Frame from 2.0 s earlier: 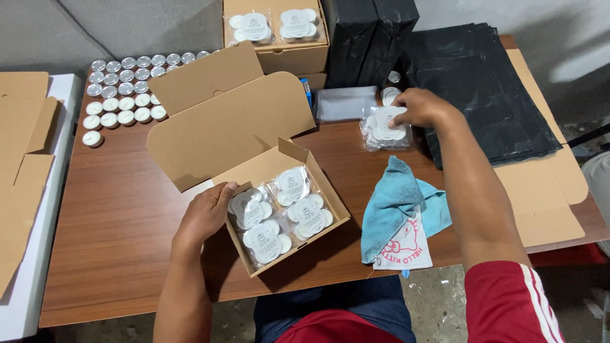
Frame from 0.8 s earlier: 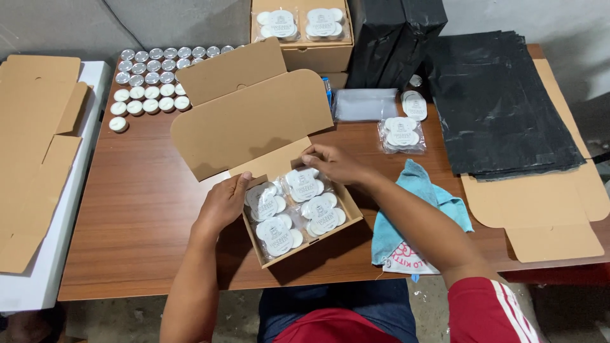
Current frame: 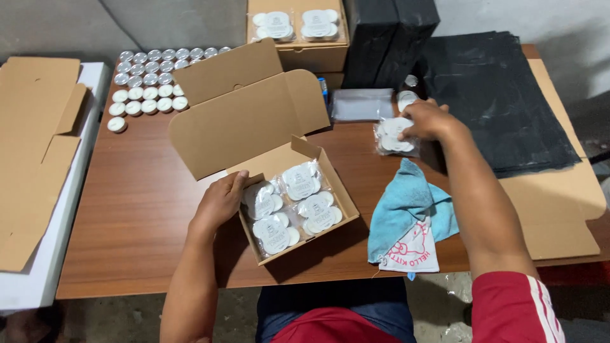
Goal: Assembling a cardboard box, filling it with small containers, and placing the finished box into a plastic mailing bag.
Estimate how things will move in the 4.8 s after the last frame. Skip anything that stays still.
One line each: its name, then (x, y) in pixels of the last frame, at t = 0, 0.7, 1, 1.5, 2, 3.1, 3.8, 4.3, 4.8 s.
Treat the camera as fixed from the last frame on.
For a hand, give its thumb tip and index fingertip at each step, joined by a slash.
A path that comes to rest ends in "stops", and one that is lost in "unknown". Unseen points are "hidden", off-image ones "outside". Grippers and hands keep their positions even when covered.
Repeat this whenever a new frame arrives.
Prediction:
clear packet of white tealights: (396, 133) (274, 231) (285, 227) stops
clear packet of white tealights: hidden (394, 138) (382, 140) (387, 143) (315, 187) (293, 205) stops
left hand: (243, 170)/(247, 175) (245, 169)/(250, 175) (245, 171)/(250, 178) (242, 170)/(246, 174) (241, 169)/(246, 174) (231, 183)/(229, 192) (238, 179)/(185, 174) (239, 170)/(233, 171) (220, 182)/(222, 189)
right hand: (400, 137)/(400, 121) (278, 228)/(273, 213) (372, 136)/(367, 126) (386, 153)/(395, 138) (325, 180)/(324, 166) (303, 147)/(309, 144) (313, 126)/(314, 123) (320, 139)/(321, 130) (337, 145)/(322, 138)

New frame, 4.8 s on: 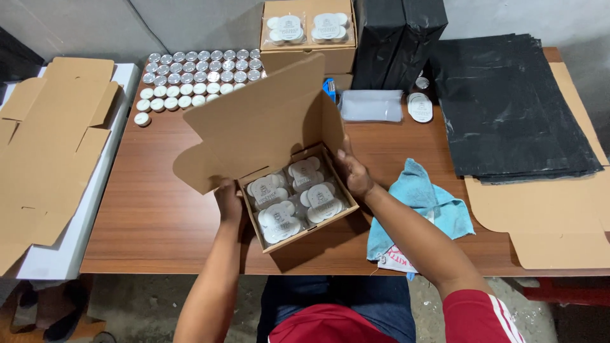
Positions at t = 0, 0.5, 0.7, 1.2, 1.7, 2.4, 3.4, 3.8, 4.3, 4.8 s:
brown cardboard box with hinged lid: (291, 186) (297, 184) (298, 186) (309, 177) (309, 179) (311, 183) (321, 186) (321, 189) (320, 178) (319, 177)
left hand: (231, 177)/(233, 184) (253, 166)/(251, 169) (250, 171)/(251, 170) (270, 171)/(271, 153) (270, 196)/(276, 167) (260, 191)/(265, 172) (282, 212)/(270, 165) (278, 241)/(275, 181) (279, 224)/(269, 178) (281, 217)/(277, 187)
right hand: (343, 145)/(328, 138) (324, 158)/(320, 167) (327, 171)/(317, 168) (350, 156)/(355, 179) (347, 150)/(352, 171) (356, 178)/(344, 152) (368, 204)/(366, 165) (378, 226)/(373, 175) (374, 210)/(381, 166) (368, 205)/(371, 171)

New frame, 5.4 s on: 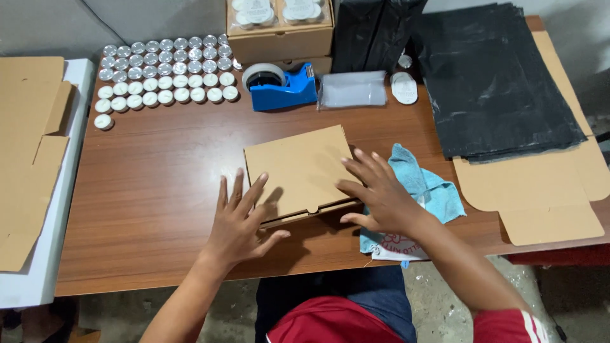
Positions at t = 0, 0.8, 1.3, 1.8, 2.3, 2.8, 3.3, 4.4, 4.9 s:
brown cardboard box with hinged lid: (302, 175) (309, 163) (357, 159) stops
black plastic mailing bag: (494, 81) (494, 81) (494, 81) (501, 83) (514, 79) (373, 126) (317, 162) (165, 137) (168, 259)
left hand: (292, 234)/(277, 203) (306, 211)/(311, 171) (313, 205)/(321, 168) (323, 204)/(333, 166) (353, 207)/(351, 165) (321, 166)/(325, 161) (246, 161)/(245, 161) (134, 213)/(142, 194) (236, 225)/(252, 204)
right hand: (340, 225)/(333, 186) (335, 211)/(322, 171) (381, 205)/(391, 171) (435, 157)/(457, 134) (488, 109)/(490, 117) (364, 140)/(348, 139) (393, 141)/(400, 121) (359, 155)/(347, 123) (283, 209)/(248, 196)

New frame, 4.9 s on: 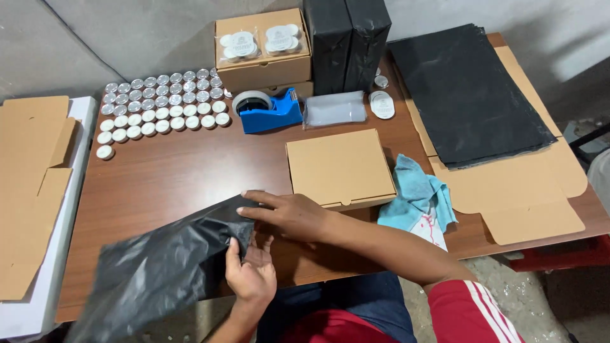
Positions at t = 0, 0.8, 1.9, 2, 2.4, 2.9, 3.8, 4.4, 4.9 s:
brown cardboard box with hinged lid: (340, 171) (340, 171) (328, 173) (329, 174) (344, 164) (331, 175) (329, 179) (334, 184) (345, 179)
black plastic mailing bag: (164, 272) (200, 184) (213, 198) (213, 196) (213, 187) (215, 199) (223, 215) (223, 219) (234, 198)
left hand: (230, 241)/(245, 220) (295, 235)/(261, 211) (269, 184)/(273, 185) (269, 184)/(268, 185) (282, 186)/(282, 174) (270, 185)/(267, 163) (299, 185)/(293, 165) (287, 173)/(281, 151) (313, 187)/(296, 156)
right hand: (275, 223)/(240, 211) (285, 170)/(266, 176) (361, 155)/(368, 151) (361, 156)/(372, 147) (383, 154)/(386, 140) (365, 163)/(371, 150) (356, 170)/(366, 153) stops

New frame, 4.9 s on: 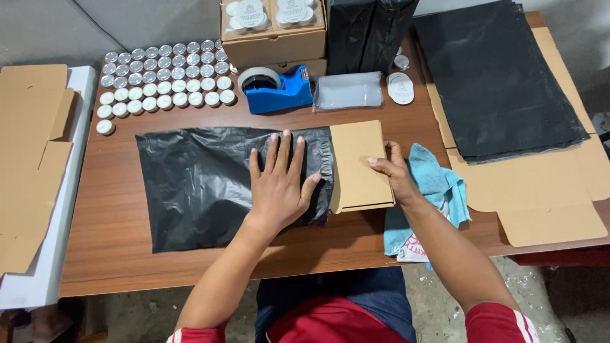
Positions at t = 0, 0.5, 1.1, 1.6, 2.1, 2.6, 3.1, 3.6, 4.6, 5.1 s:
brown cardboard box with hinged lid: (355, 168) (366, 191) (355, 205) (341, 203) (339, 203) hidden hidden hidden hidden hidden
black plastic mailing bag: (234, 186) (267, 185) (258, 184) (248, 183) (246, 184) (245, 181) (241, 179) (239, 176) (263, 182) (264, 188)
left hand: (320, 175)/(303, 140) (347, 169)/(333, 138) (326, 178)/(306, 144) (311, 203)/(300, 162) (298, 222)/(301, 193) (299, 220)/(303, 197) (291, 225)/(293, 196) (297, 222)/(285, 181) (289, 229)/(302, 195) (284, 229)/(288, 197)
right hand: (369, 161)/(378, 145) (357, 167)/(363, 154) (347, 167)/(354, 158) (338, 170)/(347, 139) (336, 174)/(305, 135) (330, 180)/(305, 143) (319, 166)/(309, 145) (308, 173)/(293, 140) (296, 166)/(297, 153) (303, 161)/(311, 161)

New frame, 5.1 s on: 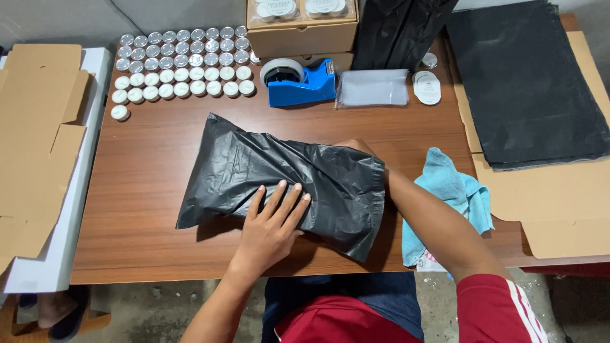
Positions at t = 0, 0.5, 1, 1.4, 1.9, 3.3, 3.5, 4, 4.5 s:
black plastic mailing bag: (284, 186) (287, 190) (295, 185) (299, 207) (310, 152) (353, 194) (354, 193) (356, 200) (350, 183)
left hand: (301, 229)/(310, 197) (319, 228)/(322, 199) (276, 166)/(254, 142) (283, 192)/(260, 194) (293, 193)/(256, 151) (286, 184)/(281, 184) (282, 181)/(280, 182) (287, 198)/(286, 193) (258, 172)/(258, 180)
right hand: (325, 160)/(332, 161) (337, 150)/(338, 143) (370, 223)/(377, 231) (334, 213)/(354, 230) (339, 217)/(355, 167) (428, 165)/(413, 164) (439, 167)/(421, 159) (418, 171)/(409, 155) (450, 151)/(439, 147)

